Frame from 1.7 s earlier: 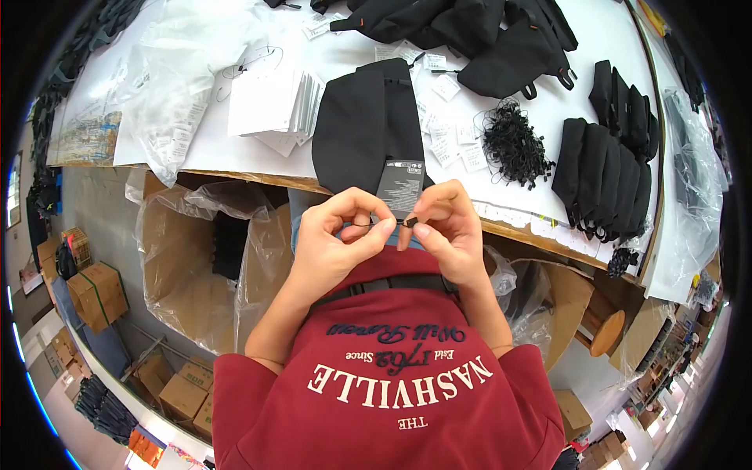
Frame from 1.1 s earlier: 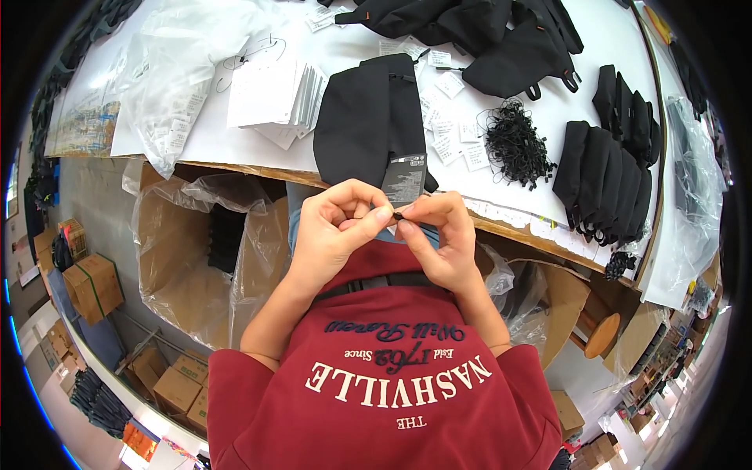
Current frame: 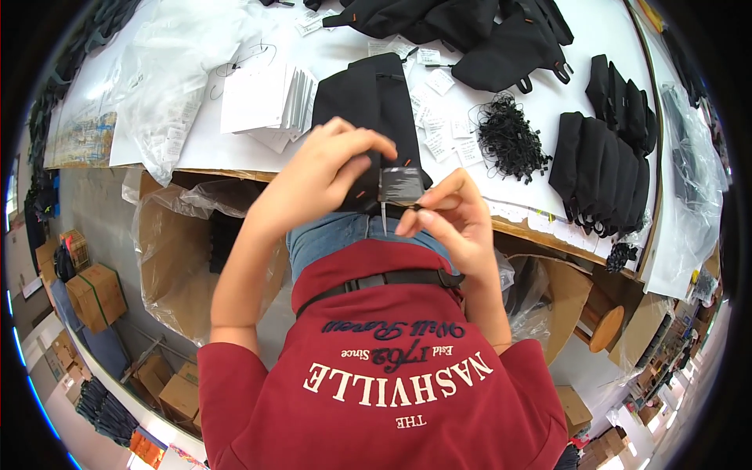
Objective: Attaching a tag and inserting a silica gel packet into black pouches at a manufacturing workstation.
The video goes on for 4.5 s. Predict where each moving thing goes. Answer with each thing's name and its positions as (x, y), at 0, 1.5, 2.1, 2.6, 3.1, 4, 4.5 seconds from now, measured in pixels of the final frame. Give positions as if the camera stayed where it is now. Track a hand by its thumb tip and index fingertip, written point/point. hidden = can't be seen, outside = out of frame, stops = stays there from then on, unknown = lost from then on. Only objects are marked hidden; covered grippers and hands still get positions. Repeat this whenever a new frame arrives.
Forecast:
black zippered pouch: (349, 123) (380, 149) (377, 211) (402, 243) (417, 213) (427, 216) (453, 186)
dark gray booklet hang tag: (401, 186) (435, 200) (544, 201) (511, 127) (426, 181) hidden hidden
black tag string with clasp: (411, 207) (435, 187) (492, 194) (490, 197) hidden hidden hidden
left hand: (364, 165)/(385, 152) (359, 156)/(364, 144) (349, 222)/(340, 209) (371, 267)/(362, 248) (394, 223)/(396, 207) (437, 127)/(433, 108) (438, 164)/(446, 140)
right hand: (420, 213)/(428, 201) (426, 200)/(429, 184) (528, 202)/(527, 194) (525, 130)/(508, 156) (433, 192)/(452, 199) (453, 252)/(460, 243) (474, 229)/(479, 216)

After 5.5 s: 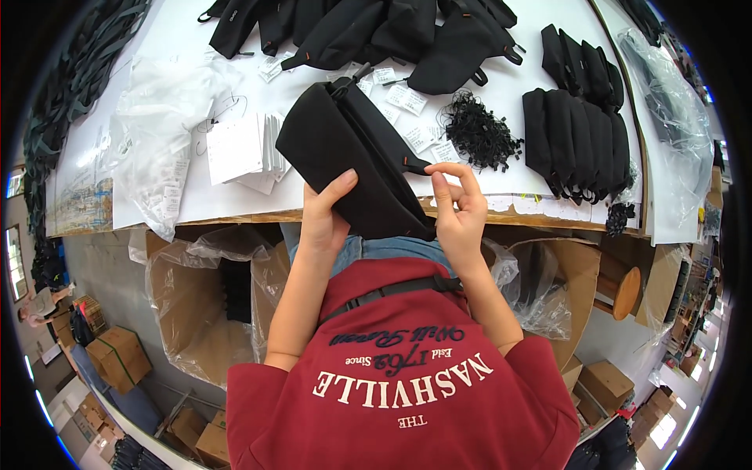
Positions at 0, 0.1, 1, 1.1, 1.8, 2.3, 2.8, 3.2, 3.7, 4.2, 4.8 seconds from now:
black zippered pouch: (350, 162) (353, 160) (384, 189) (370, 178) (376, 163) (395, 203) (402, 197) (481, 185) (650, 154) (635, 147) (627, 155)
left hand: (351, 173)/(345, 148) (352, 170)/(348, 148) (375, 180)/(387, 169) (357, 166)/(376, 162) (345, 162)/(370, 157) (337, 193)/(335, 177) (340, 199)/(333, 188) (348, 201)/(336, 150) (319, 174)/(319, 150) (338, 184)/(344, 181) (342, 184)/(349, 182)
right hand: (434, 177)/(431, 167) (421, 184)/(419, 174) (412, 195)/(417, 185) (404, 223)/(408, 211) (409, 223)/(395, 176) (440, 212)/(444, 190) (448, 205)/(455, 190) (485, 204)/(492, 190) (639, 175)/(646, 178) (615, 162)/(623, 166) (598, 178)/(608, 168)

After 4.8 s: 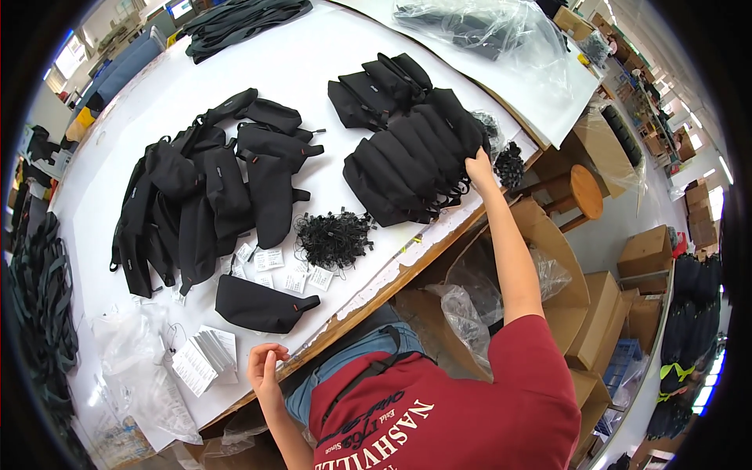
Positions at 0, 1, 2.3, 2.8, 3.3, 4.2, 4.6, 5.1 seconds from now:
dark gray booklet hang tag: hidden (189, 368) (182, 394) (199, 399) (267, 382) (291, 363) stops
black tag string with clasp: hidden hidden (359, 210) (352, 209) (337, 230) (305, 333) (301, 345) (302, 344)
left hand: (271, 351)/(275, 346) (202, 372)/(176, 370) (184, 402)/(172, 398) (196, 406)/(179, 401) (266, 384)/(251, 368) (298, 358)/(291, 353) (299, 359)/(287, 350) (300, 362)/(293, 353)
right hand: (466, 157)/(467, 139) (439, 129)/(447, 108) (350, 196)/(363, 210) (351, 185)/(365, 204) (336, 192)/(349, 210) (306, 332)/(316, 340) (306, 346)/(312, 344) (306, 346)/(306, 340)

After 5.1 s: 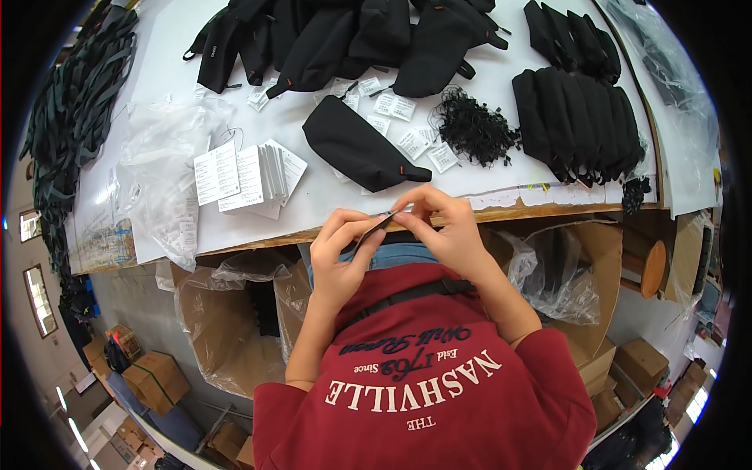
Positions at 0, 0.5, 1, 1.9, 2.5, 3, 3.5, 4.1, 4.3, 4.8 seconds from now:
black zippered pouch: (355, 145) (355, 145) (347, 139) (331, 179) (334, 178) (334, 178) (334, 178) (349, 181) (365, 206) (384, 229)
dark gray booklet hang tag: (371, 233) (415, 253) (445, 203) (375, 245) (379, 209) (380, 216) (376, 250) (408, 240) (412, 255) hidden
black tag string with clasp: (395, 213) (404, 226) (451, 204) (372, 219) (379, 233) (379, 234) (372, 232) hidden hidden hidden
left hand: (379, 232)/(379, 217) (399, 222)/(396, 224) (403, 189)/(401, 180) (325, 235)/(321, 230) (372, 245)/(368, 241) (372, 244)/(366, 241) (368, 244)/(362, 240) (351, 238)/(355, 220) (343, 216)/(355, 190) (365, 243)/(368, 233)
right hand: (398, 218)/(402, 211) (411, 230)/(414, 235) (448, 208)/(445, 209) (407, 213)/(410, 201) (386, 225)/(393, 226) (382, 222)/(393, 226) (377, 230)/(386, 231) (373, 191)/(380, 199) (386, 215)/(400, 216) (415, 228)/(423, 225)

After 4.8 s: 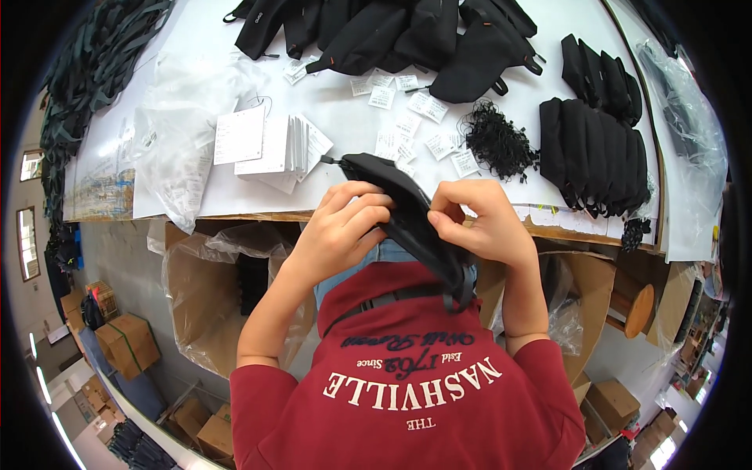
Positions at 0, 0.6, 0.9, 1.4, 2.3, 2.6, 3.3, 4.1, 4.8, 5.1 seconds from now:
black zippered pouch: (405, 217) (400, 235) (399, 237) (395, 238) (389, 244) (391, 253) (391, 249) (396, 273) (386, 256) (382, 219)
dark gray booklet hang tag: hidden hidden hidden hidden hidden hidden hidden (461, 248) (454, 222) (444, 213)
left hand: (379, 231)/(386, 220) (380, 259)/(391, 242) (378, 271)/(387, 253) (376, 260)/(383, 250) (370, 256)/(381, 238) (369, 266)/(382, 253) (372, 261)/(383, 245) (373, 294)/(377, 281) (381, 284)/(380, 269) (377, 247)/(372, 235)
right hand: (434, 222)/(443, 220) (427, 218)/(433, 216) (423, 215)/(430, 211) (415, 224)/(422, 220) (421, 242)/(428, 241) (422, 251)/(431, 248) (419, 255)/(429, 252) (436, 199)/(430, 184) (428, 152)/(437, 150) (443, 164)/(452, 162)

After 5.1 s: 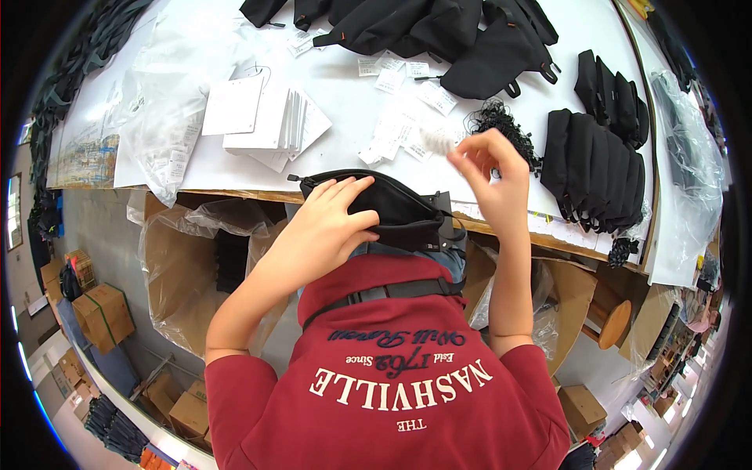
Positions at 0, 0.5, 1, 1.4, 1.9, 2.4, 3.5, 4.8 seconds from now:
black zippered pouch: (378, 209) (366, 191) (361, 175) (372, 179) (383, 225) (383, 220) (375, 215) (392, 226)
dark gray booklet hang tag: (443, 209) (440, 208) (465, 222) (524, 202) (499, 167) (504, 150) (393, 215) hidden
black tag string with clasp: hidden hidden hidden (486, 197) (474, 210) (481, 204) hidden hidden
white silica gel packet: (438, 142) (360, 177) (358, 171) (369, 175) hidden hidden hidden hidden
left hand: (370, 237)/(365, 225) (357, 225)/(353, 221) (355, 204)/(354, 188) (360, 206)/(359, 195) (371, 253)/(377, 236) (371, 247)/(376, 233) (372, 246)/(381, 242) (376, 241)/(379, 225)
right hand: (448, 160)/(459, 159) (449, 208)/(464, 182) (465, 226)/(469, 208) (551, 213)/(537, 203) (512, 165)/(490, 181) (508, 151)/(495, 172) (399, 246)/(433, 233) (423, 246)/(422, 236)

